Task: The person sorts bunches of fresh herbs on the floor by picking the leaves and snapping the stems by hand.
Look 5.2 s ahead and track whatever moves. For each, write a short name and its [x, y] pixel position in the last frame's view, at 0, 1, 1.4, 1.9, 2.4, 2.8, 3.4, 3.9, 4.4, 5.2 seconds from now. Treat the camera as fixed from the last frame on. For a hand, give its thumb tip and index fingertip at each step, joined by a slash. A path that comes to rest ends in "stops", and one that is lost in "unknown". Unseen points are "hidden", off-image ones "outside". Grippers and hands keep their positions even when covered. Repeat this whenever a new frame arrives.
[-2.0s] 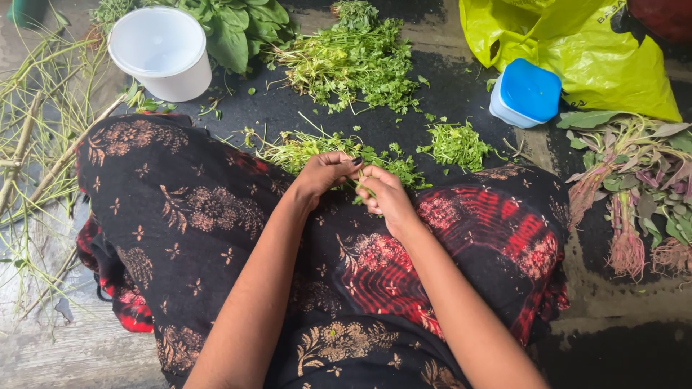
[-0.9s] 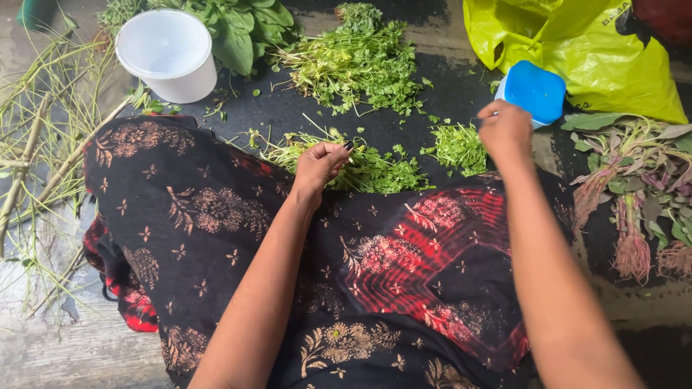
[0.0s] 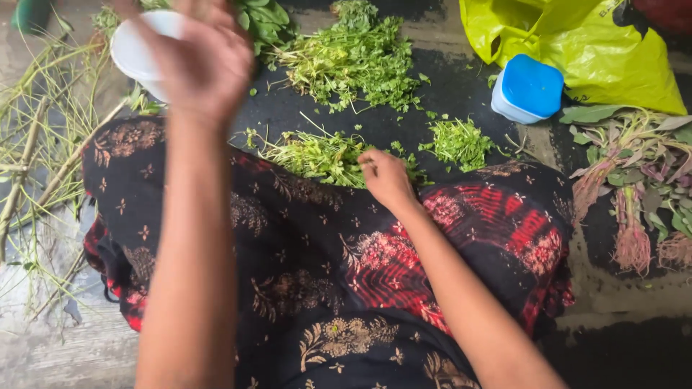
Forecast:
loose bunch of coriander: [333, 159] [342, 160] [344, 160] [348, 163] [346, 164] [337, 163] [343, 161] [343, 163] [333, 166] [333, 166]
yellowish stalk scrap: hidden hidden hidden [376, 155] [396, 149] [285, 196] [3, 313] stops
thin coriander sprig: hidden hidden hidden hidden hidden hidden hidden hidden [358, 164] [341, 151]
left hand: [109, 7]/outside [337, 159]/[330, 156] [335, 157]/[335, 153] [347, 177]/[345, 157] [339, 175]/[337, 153] [326, 154]/[324, 148] [322, 154]/[326, 149] [332, 168]/[331, 153] [354, 151]/[362, 142] [296, 115]/[330, 122]
right hand: [367, 167]/[361, 162] [342, 187]/[344, 182] [354, 164]/[355, 160] [380, 152]/[375, 151] [397, 137]/[391, 132] [350, 144]/[344, 132] [362, 170]/[363, 170] [424, 134]/[421, 133] [367, 168]/[365, 166] [367, 165]/[356, 166]

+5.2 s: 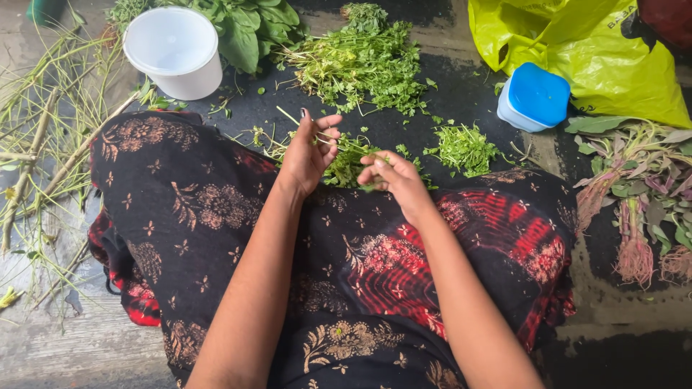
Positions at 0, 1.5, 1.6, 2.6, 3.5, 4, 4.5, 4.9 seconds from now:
thin coriander sprig: [348, 148] [362, 173] [361, 171] [366, 171] [371, 181] [369, 179] [368, 179] [376, 189]
left hand: [305, 111]/[338, 119] [342, 130]/[355, 127] [336, 126]/[349, 122] [347, 138]/[359, 136] [364, 155]/[377, 157] [359, 154]/[366, 158] [356, 146]/[360, 154] [366, 161]/[369, 163]
right hand: [374, 163]/[363, 164] [375, 165]/[349, 180] [370, 172]/[347, 182] [386, 170]/[370, 169] [379, 167]/[364, 172] [372, 182]/[362, 182] [377, 186]/[359, 184] [370, 171]/[360, 171]

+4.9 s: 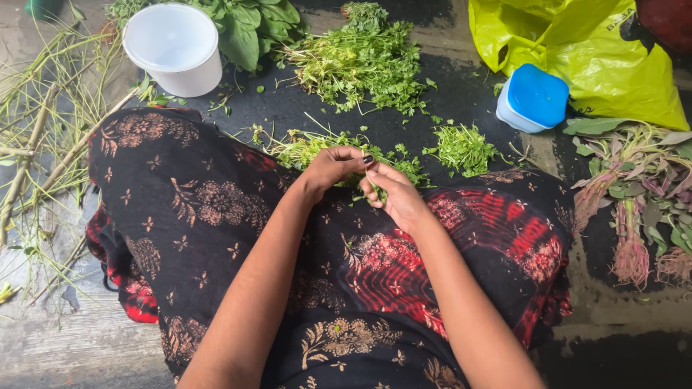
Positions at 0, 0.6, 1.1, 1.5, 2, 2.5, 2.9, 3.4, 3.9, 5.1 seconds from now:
thin coriander sprig: [376, 188] [381, 187] [387, 187] [471, 155] hidden hidden hidden hidden hidden hidden
left hand: [366, 161]/[369, 163] [370, 164]/[374, 164] [369, 168]/[378, 158] [321, 133]/[322, 137] [312, 134]/[322, 135] [313, 134]/[323, 134] [315, 132]/[325, 134] [318, 135]/[327, 136] [354, 146]/[355, 150] [352, 145]/[359, 141]
right hand: [370, 171]/[360, 170] [380, 173]/[369, 173] [378, 173]/[373, 171] [469, 139]/[460, 133] [497, 128]/[488, 121] [485, 137]/[487, 121] [395, 155]/[396, 149] [384, 157]/[386, 154] [380, 153]/[381, 151] [360, 170]/[363, 146]

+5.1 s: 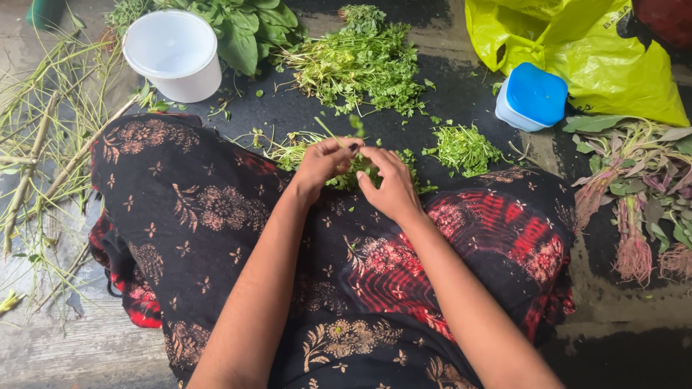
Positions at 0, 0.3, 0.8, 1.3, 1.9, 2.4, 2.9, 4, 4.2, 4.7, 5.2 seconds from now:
long leafy coriander sprig: [353, 155] [342, 121] [352, 155] [344, 151] [352, 162] [361, 166] [361, 175] [364, 173] [366, 174] [377, 180] [366, 175]
left hand: [351, 147]/[358, 144] [309, 112]/[315, 105] [336, 129]/[343, 134] [318, 121]/[332, 131] [334, 131]/[336, 147] [346, 142]/[346, 157] [349, 152]/[351, 159] [358, 157]/[360, 165] [359, 158]/[359, 167] [361, 160]/[364, 168] [365, 167]/[365, 170]
right hand: [360, 173]/[363, 149] [370, 179]/[373, 157] [382, 162]/[354, 179] [383, 171]/[364, 171] [374, 191]/[365, 188] [382, 176]/[370, 173] [370, 190]/[355, 186] [370, 181]/[356, 185] [372, 186]/[357, 189] [383, 168]/[367, 177] [380, 181]/[375, 181]

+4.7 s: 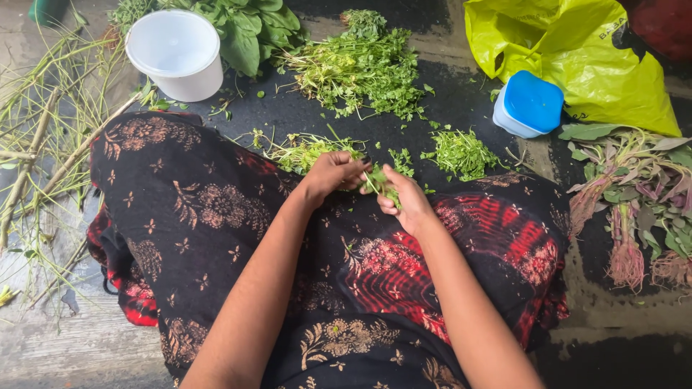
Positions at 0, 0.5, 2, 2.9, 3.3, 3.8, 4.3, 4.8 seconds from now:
long leafy coriander sprig: [377, 182] [367, 176] [366, 181] [370, 183] [373, 184] [381, 194] [445, 170] hidden
left hand: [362, 162]/[365, 169] [366, 168]/[365, 171] [365, 162]/[363, 171] [363, 169]/[360, 174] [366, 169]/[361, 177] [366, 169]/[360, 176] [345, 147]/[346, 157] [349, 153]/[351, 151]
right hand: [384, 170]/[368, 179] [381, 182]/[376, 182] [379, 182]/[367, 180] [373, 182]/[370, 181] [378, 185]/[373, 185] [374, 178]/[368, 179] [439, 157]/[434, 151] [467, 119]/[469, 109]

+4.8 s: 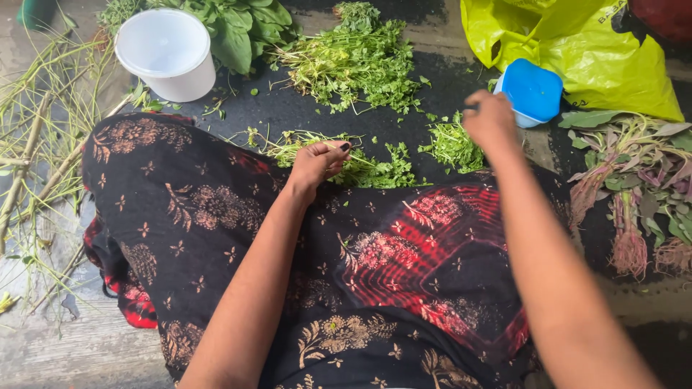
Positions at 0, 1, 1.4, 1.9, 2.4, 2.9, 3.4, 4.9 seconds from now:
small coriander sprig: hidden [369, 171] [371, 173] [358, 170] [364, 166] [360, 165] [471, 130] hidden
left hand: [345, 151]/[348, 149] [356, 160]/[366, 167] [363, 173]/[367, 174] [350, 161]/[346, 162] [357, 160]/[355, 166] [356, 157]/[356, 173] [335, 134]/[340, 145] [323, 125]/[333, 131]
right hand: [464, 113]/[466, 102] [384, 164]/[376, 167] [385, 163]/[381, 162] [367, 165]/[364, 161] [371, 164]/[364, 161] [362, 167]/[358, 165] [479, 128]/[471, 117] [379, 166]/[379, 160]

